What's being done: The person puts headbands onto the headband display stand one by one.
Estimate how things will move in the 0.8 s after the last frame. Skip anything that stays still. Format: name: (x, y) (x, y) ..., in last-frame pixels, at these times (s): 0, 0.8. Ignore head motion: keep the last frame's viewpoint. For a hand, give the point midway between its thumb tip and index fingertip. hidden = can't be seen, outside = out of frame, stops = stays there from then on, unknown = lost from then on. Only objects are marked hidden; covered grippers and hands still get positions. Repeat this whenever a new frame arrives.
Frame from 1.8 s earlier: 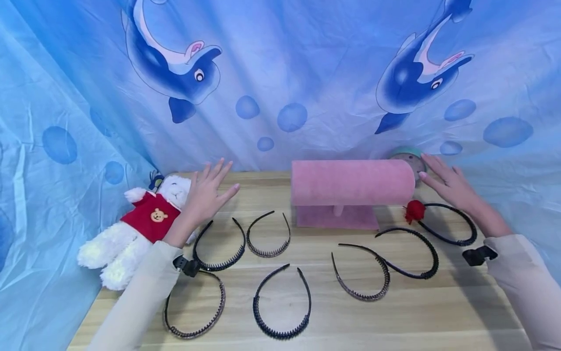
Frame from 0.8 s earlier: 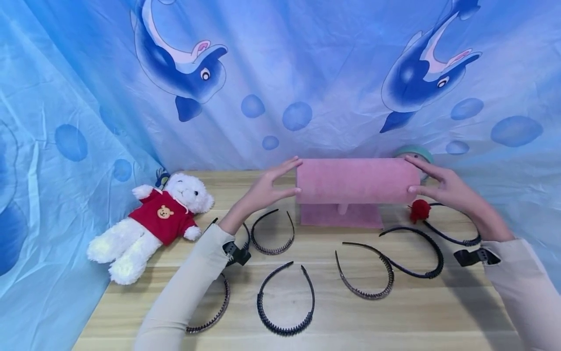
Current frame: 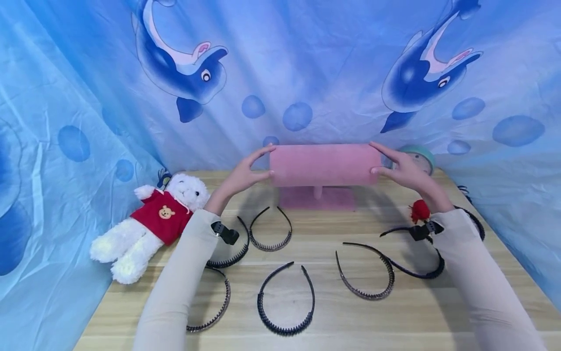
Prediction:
pink velvet headband display stand: (323, 171) (302, 160)
left hand: (270, 160) (250, 152)
right hand: (368, 156) (341, 144)

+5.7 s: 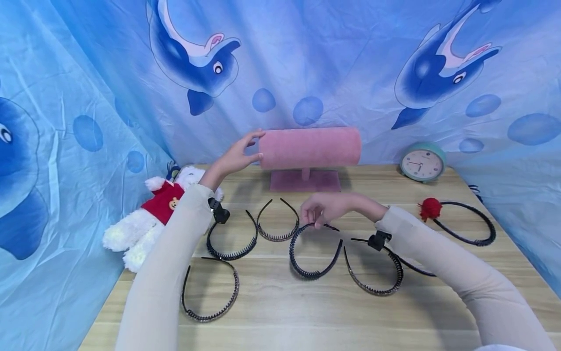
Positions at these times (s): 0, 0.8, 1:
black toothed headband: (302, 272) (317, 219) (330, 203)
right hand: (308, 229) (347, 201) (363, 193)

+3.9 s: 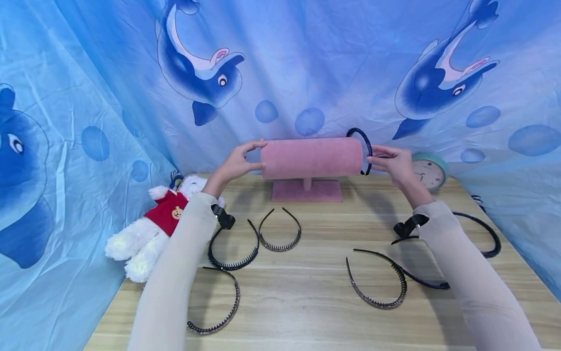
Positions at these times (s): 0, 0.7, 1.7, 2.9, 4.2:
black toothed headband: (361, 133) (358, 142) (358, 143) (357, 147) (344, 152)
right hand: (366, 151) (361, 158) (357, 152) (354, 146) (337, 156)

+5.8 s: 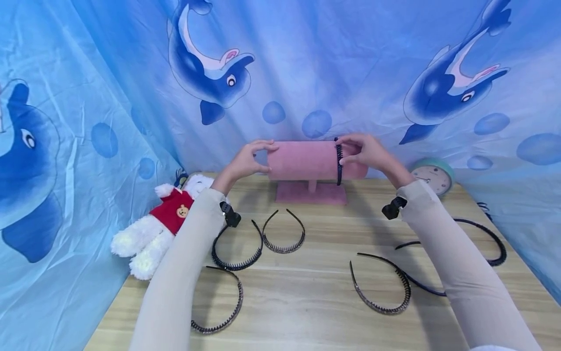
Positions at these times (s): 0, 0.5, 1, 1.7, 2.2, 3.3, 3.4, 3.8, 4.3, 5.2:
black toothed headband: (339, 156) (323, 156) (313, 158) (298, 157) (293, 157) (287, 157) stops
right hand: (335, 153) (319, 154) (307, 153) (292, 155) (285, 154) (280, 156) (281, 156) (277, 154) (274, 161) (243, 278)

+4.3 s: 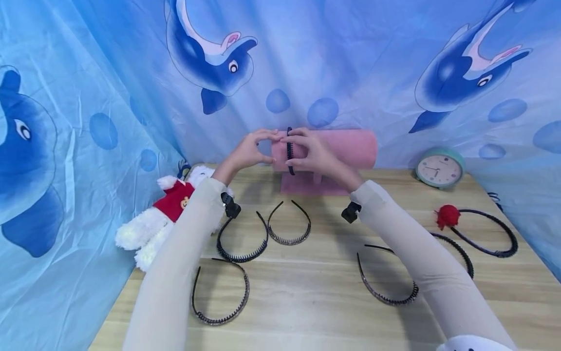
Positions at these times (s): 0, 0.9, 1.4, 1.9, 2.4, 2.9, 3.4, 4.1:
brown patterned toothed headband: (228, 318) (228, 318) (228, 318) (238, 316) (246, 314) (251, 300) (257, 276) (283, 227)
right hand: (279, 152) (248, 272) (241, 287) (246, 285) (252, 279) (253, 263) (265, 246) (298, 210)

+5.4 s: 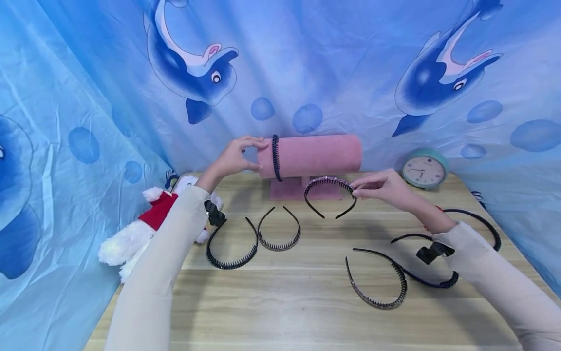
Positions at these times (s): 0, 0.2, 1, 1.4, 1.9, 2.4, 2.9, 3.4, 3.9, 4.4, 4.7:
brown patterned toothed headband: (329, 180) (345, 175) (378, 158) (385, 157) (387, 142) (381, 132) (372, 136) (365, 140) (361, 143) stops
right hand: (351, 190) (368, 186) (403, 174) (409, 171) (407, 162) (394, 153) (380, 154) (368, 154) (364, 153) (361, 152) (359, 153)

